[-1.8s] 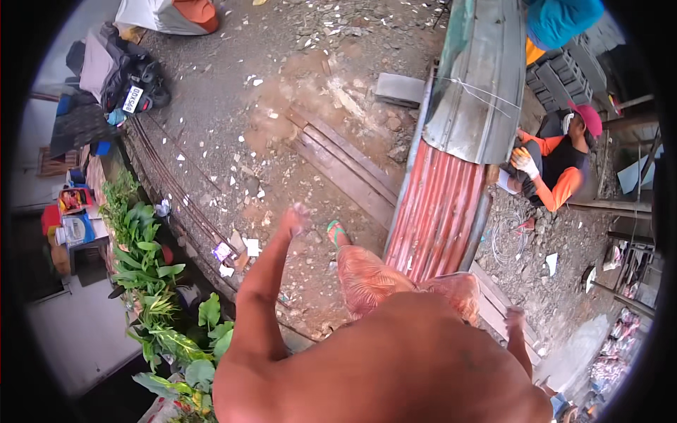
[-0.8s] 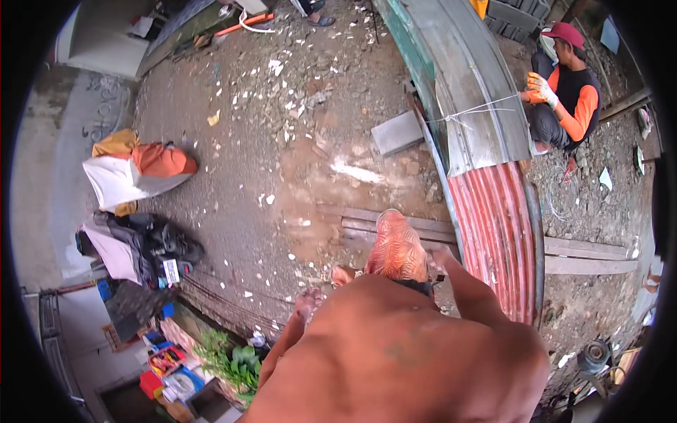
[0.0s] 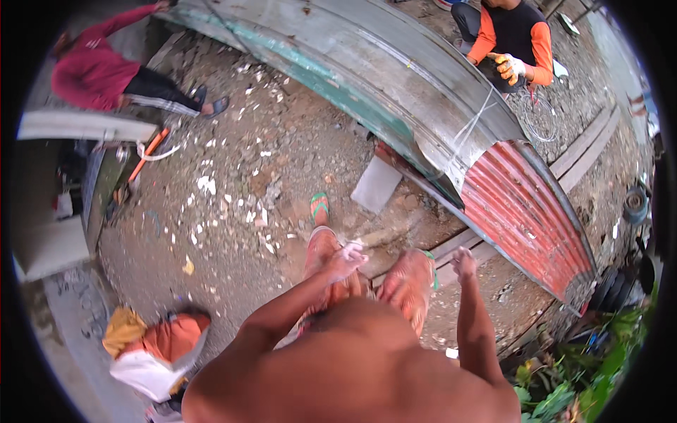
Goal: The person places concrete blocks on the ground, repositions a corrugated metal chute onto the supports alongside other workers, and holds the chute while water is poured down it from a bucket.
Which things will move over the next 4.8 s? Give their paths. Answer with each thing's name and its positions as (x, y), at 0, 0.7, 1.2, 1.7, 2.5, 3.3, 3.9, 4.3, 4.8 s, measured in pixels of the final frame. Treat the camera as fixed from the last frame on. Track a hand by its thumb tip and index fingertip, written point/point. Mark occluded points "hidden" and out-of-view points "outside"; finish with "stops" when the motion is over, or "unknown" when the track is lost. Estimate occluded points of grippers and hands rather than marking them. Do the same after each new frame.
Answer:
grey hollow concrete block: (378, 183) (378, 183) (378, 183) (378, 183) (387, 164) (373, 149) (380, 149) (381, 155) (384, 168)
long corrugated metal chute: (386, 69) (386, 69) (386, 69) (431, 109) (406, 86) (396, 83) (389, 82) (391, 88) (384, 78)
left hand: (369, 258)/(362, 248) (369, 179)/(373, 182) (408, 155)/(415, 148) (416, 156)/(419, 142) (418, 154)/(423, 142) (428, 153)/(429, 141) (424, 155)/(426, 150) (413, 163)/(416, 155) (405, 155)/(384, 137)
right hand: (462, 246)/(458, 247) (421, 201)/(414, 195) (458, 190)/(450, 176) (420, 186)/(419, 186) (404, 173)/(422, 176) (382, 159)/(395, 161) (393, 157)/(410, 157) (387, 157)/(398, 153) (386, 188)/(392, 189)

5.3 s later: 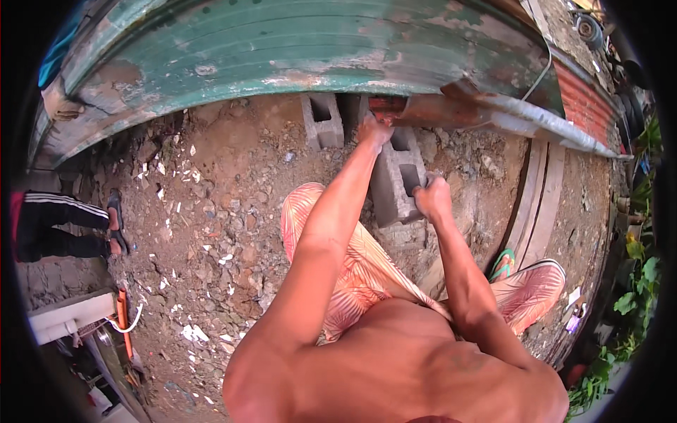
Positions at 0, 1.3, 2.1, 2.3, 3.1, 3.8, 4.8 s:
long corrugated metal chute: (301, 48) (279, 57) (301, 38) (314, 32) (274, 26) (197, 74) (197, 74)
left hand: (396, 123)/(374, 119) (394, 167)/(364, 146) (376, 147)/(369, 144) (391, 144)/(383, 138) (395, 175)/(375, 162) (333, 204)/(328, 212) (254, 381)/(270, 379)
right hand: (417, 186)/(421, 178) (463, 115)/(441, 103) (424, 100)/(433, 84) (445, 88)/(448, 78) (424, 106)/(418, 104) (441, 151)/(449, 164) (261, 154)/(274, 154)

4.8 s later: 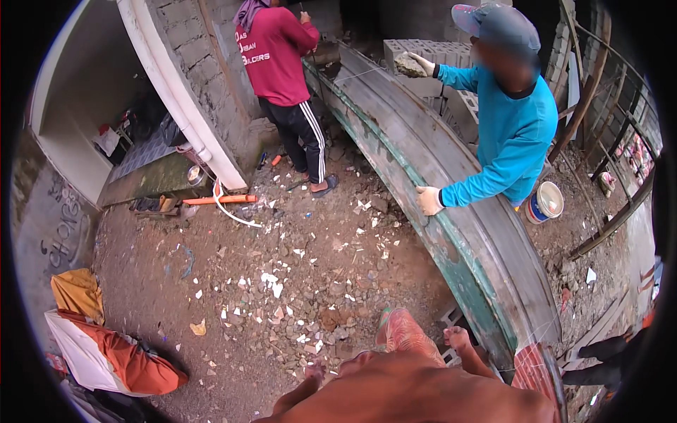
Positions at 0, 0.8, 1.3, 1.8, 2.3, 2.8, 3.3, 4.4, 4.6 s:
long corrugated metal chute: (460, 217) (460, 217) (460, 217) (460, 217) (460, 217) (460, 217) (415, 182) (409, 205) (412, 193)
left hand: (322, 354)/(325, 360) (292, 262)/(296, 268) (361, 148)/(387, 161) (315, 167)/(315, 171) (308, 156)/(309, 161) (303, 153)/(303, 157) (367, 113)/(352, 126) (359, 157)/(359, 154) (358, 148)/(358, 143)
right hand: (445, 326)/(447, 329) (416, 243)/(417, 246) (377, 175)/(382, 161) (378, 218)/(383, 219) (348, 132)/(355, 133) (383, 137)/(393, 125) (387, 152)/(392, 154) (380, 162)/(383, 166) (379, 156)/(380, 159)

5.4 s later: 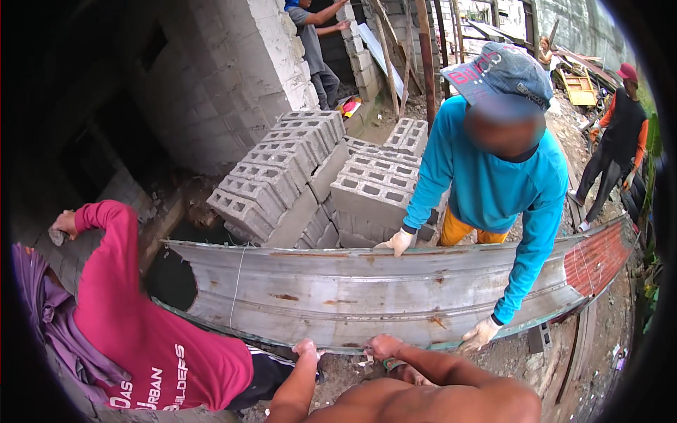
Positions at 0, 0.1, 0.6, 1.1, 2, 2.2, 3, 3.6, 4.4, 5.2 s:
long corrugated metal chute: (376, 296) (375, 296) (374, 295) (374, 295) (408, 303) (408, 303) (401, 306) (400, 302) (402, 300) (378, 302)
left hand: (296, 341)/(306, 342) (300, 340)/(304, 342) (307, 336)/(303, 343) (300, 340)/(308, 343) (298, 331)/(296, 333) (297, 334)/(298, 335) (296, 322)/(305, 330) (312, 345)/(307, 339) (293, 332)/(299, 334) (311, 340)/(307, 343)

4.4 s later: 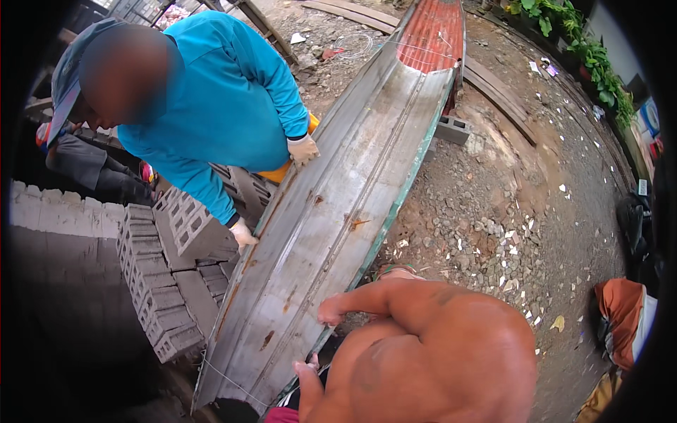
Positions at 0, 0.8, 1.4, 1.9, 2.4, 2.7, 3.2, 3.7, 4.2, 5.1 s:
long corrugated metal chute: (323, 243) (314, 258) (316, 266) (329, 247) (312, 233) (320, 228) stops
left hand: (291, 354)/(298, 349) (303, 347)/(307, 350) (306, 341)/(315, 346) (292, 349)/(296, 347) (278, 345)/(281, 341) (274, 355)/(291, 350) (362, 323)/(367, 324) (424, 227)/(424, 235) (481, 177)/(477, 182) (438, 98)/(450, 107)
right hand: (333, 323)/(329, 321) (343, 315)/(337, 311) (342, 316)/(337, 312) (359, 298)/(351, 283) (494, 289)/(499, 291) (495, 292)/(495, 295) (515, 258)/(515, 267) (526, 167)/(524, 170) (500, 125)/(495, 124) (461, 104)/(458, 97)

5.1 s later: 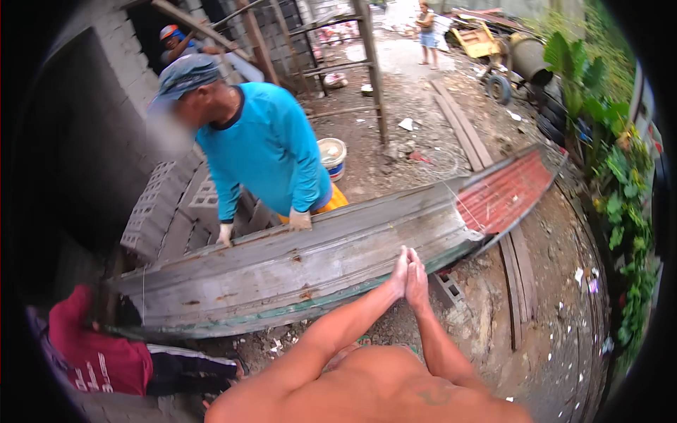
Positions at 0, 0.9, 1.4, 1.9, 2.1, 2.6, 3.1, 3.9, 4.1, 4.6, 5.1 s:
left hand: (412, 245)/(427, 258) (387, 276)/(391, 285) (357, 275)/(376, 286) (320, 348)/(320, 355) (323, 366)/(319, 373) (336, 383)/(338, 390) (321, 365)/(327, 376) (318, 373)/(326, 379) (323, 368)/(326, 374) (316, 358)/(316, 364) (328, 340)/(326, 347)
right hand: (428, 262)/(435, 255) (444, 270)/(413, 264) (440, 310)/(440, 315) (444, 316)/(445, 321) (436, 280)/(437, 285) (445, 321)/(447, 324) (445, 315)/(445, 319) (432, 320)/(433, 324) (430, 308)/(432, 312) (437, 344)/(439, 349) (452, 345)/(450, 352)

